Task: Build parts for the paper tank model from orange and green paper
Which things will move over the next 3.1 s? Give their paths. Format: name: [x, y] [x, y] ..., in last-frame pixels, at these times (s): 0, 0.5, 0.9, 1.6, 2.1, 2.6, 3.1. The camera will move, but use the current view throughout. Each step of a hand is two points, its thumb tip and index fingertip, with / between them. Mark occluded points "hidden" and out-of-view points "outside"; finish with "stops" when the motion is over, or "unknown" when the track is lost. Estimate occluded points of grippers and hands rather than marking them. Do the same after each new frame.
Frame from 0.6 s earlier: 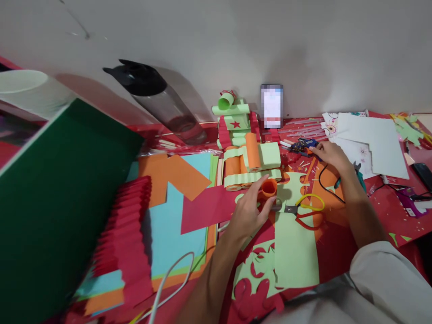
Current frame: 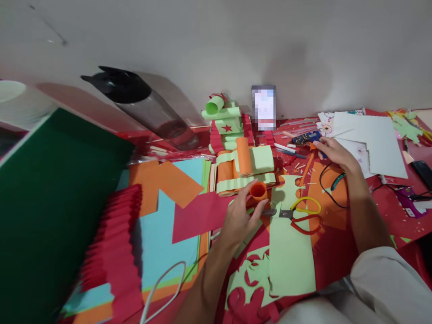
blue hot glue gun: [307, 140] [309, 141] [310, 139] [316, 129] [321, 123] [308, 148] [285, 171]
right hand: [313, 142]/[320, 149] [311, 146]/[317, 151] [312, 147]/[316, 148] [316, 134]/[317, 138] [325, 141]/[323, 138] [305, 160]/[306, 161] [281, 178]/[291, 179]

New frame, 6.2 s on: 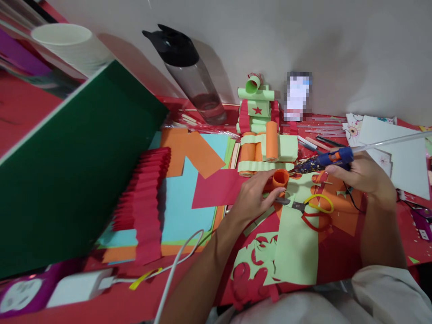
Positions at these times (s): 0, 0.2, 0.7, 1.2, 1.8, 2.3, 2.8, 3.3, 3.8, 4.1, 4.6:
blue hot glue gun: [325, 161] [326, 161] [329, 163] [325, 166] [323, 168] [321, 169] [317, 168] [314, 167] [312, 163] [316, 159] [321, 158]
right hand: [321, 166]/[328, 173] [322, 167]/[328, 173] [326, 170]/[329, 173] [322, 172]/[329, 175] [321, 174]/[325, 175] [319, 176]/[326, 177] [314, 175]/[329, 177] [310, 173]/[324, 175] [307, 169]/[320, 172] [312, 165]/[318, 169] [320, 163]/[320, 164]

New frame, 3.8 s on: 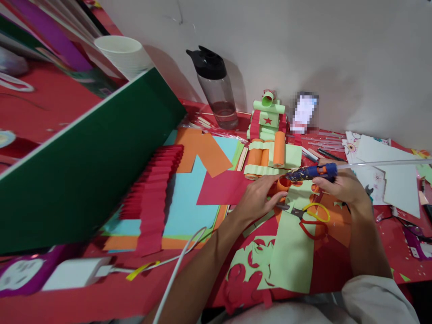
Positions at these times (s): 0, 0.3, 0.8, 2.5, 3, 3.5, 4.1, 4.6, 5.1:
blue hot glue gun: [314, 173] [317, 169] [322, 169] hidden [343, 162] [334, 168] [346, 171] stops
small green paper disc: hidden hidden hidden hidden [256, 189] [258, 186] [261, 172] [288, 168] [295, 174]
left hand: [285, 192]/[285, 176] [285, 192]/[284, 177] [285, 193]/[284, 177] [273, 188]/[273, 173] [253, 190]/[255, 188] [253, 188]/[256, 187] [258, 179]/[264, 173] [287, 164]/[279, 161] [284, 194]/[281, 167]
right hand: [309, 177]/[320, 181] [314, 174]/[318, 179] [321, 173]/[320, 175] unknown

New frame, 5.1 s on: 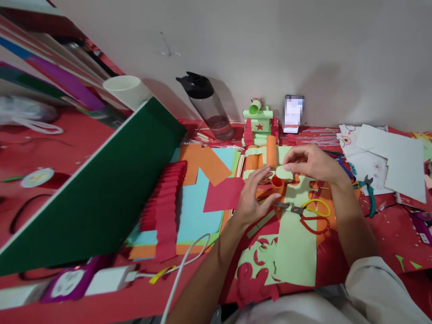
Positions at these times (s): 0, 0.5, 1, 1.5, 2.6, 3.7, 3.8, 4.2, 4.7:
small green paper disc: [283, 173] [280, 180] [278, 181] [278, 182] [277, 182] [279, 182] stops
left hand: [279, 193]/[271, 168] [283, 193]/[278, 178] [281, 190]/[278, 179] stops
right hand: [282, 168]/[283, 168] [277, 175]/[279, 176] [276, 176]/[277, 177] [276, 171]/[276, 171] [272, 182]/[269, 173] [277, 180]/[274, 174] [277, 178]/[274, 174] [278, 179]/[273, 173] [284, 170]/[283, 174]

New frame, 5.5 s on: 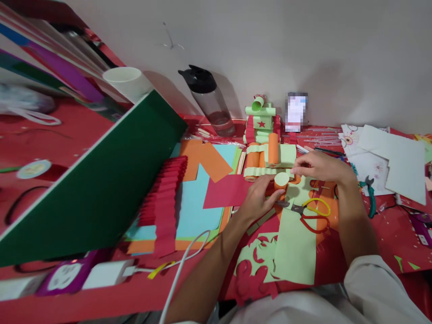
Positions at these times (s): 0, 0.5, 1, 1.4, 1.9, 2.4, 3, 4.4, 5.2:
orange paper tube: [280, 186] [280, 186] [280, 188] [281, 189] [282, 188] [282, 187] [280, 185] [292, 182] [321, 178]
small green paper disc: [281, 178] [280, 178] [281, 179] [283, 181] [285, 180] [284, 179] [282, 177] [296, 172] [325, 160]
left hand: [283, 189]/[280, 180] [282, 188]/[280, 179] [281, 189]/[279, 184] [282, 190]/[281, 180] [283, 190]/[281, 181] [283, 189]/[280, 181] [282, 189]/[279, 179] [270, 192]/[271, 191] [291, 207]/[297, 207]
right hand: [288, 171]/[302, 178] [281, 180]/[278, 176] [275, 182]/[276, 180] [276, 174]/[278, 176] [287, 176]/[282, 173] [294, 170]/[293, 173] [304, 197]/[308, 198] [288, 187]/[291, 174] [318, 179]/[316, 171]

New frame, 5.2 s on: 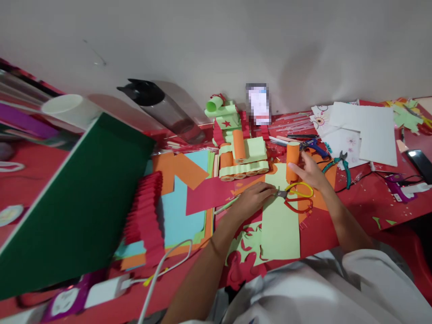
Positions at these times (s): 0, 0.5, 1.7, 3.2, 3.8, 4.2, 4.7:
orange paper tube: [292, 162] [284, 175] [301, 184] [268, 179] [260, 180] stops
small green paper disc: [293, 144] [285, 154] [294, 167] [270, 169] [259, 173] stops
scissors with yellow and red handles: [286, 193] [286, 193] [303, 193] [305, 196] stops
orange paper rectangle: [191, 171] [191, 171] [191, 171] [191, 171] [189, 162] [202, 157] [279, 179]
left hand: [271, 195]/[278, 195] [258, 185]/[256, 181] [231, 183]/[240, 182] [212, 175]/[199, 166] [190, 176]/[189, 165] [195, 191]/[197, 176] [266, 206]/[277, 201]
right hand: [288, 164]/[288, 156] [279, 177]/[278, 167] [300, 188]/[296, 181] [268, 184]/[268, 174] [263, 187]/[261, 175] [274, 180]/[269, 163] [298, 168]/[299, 144]

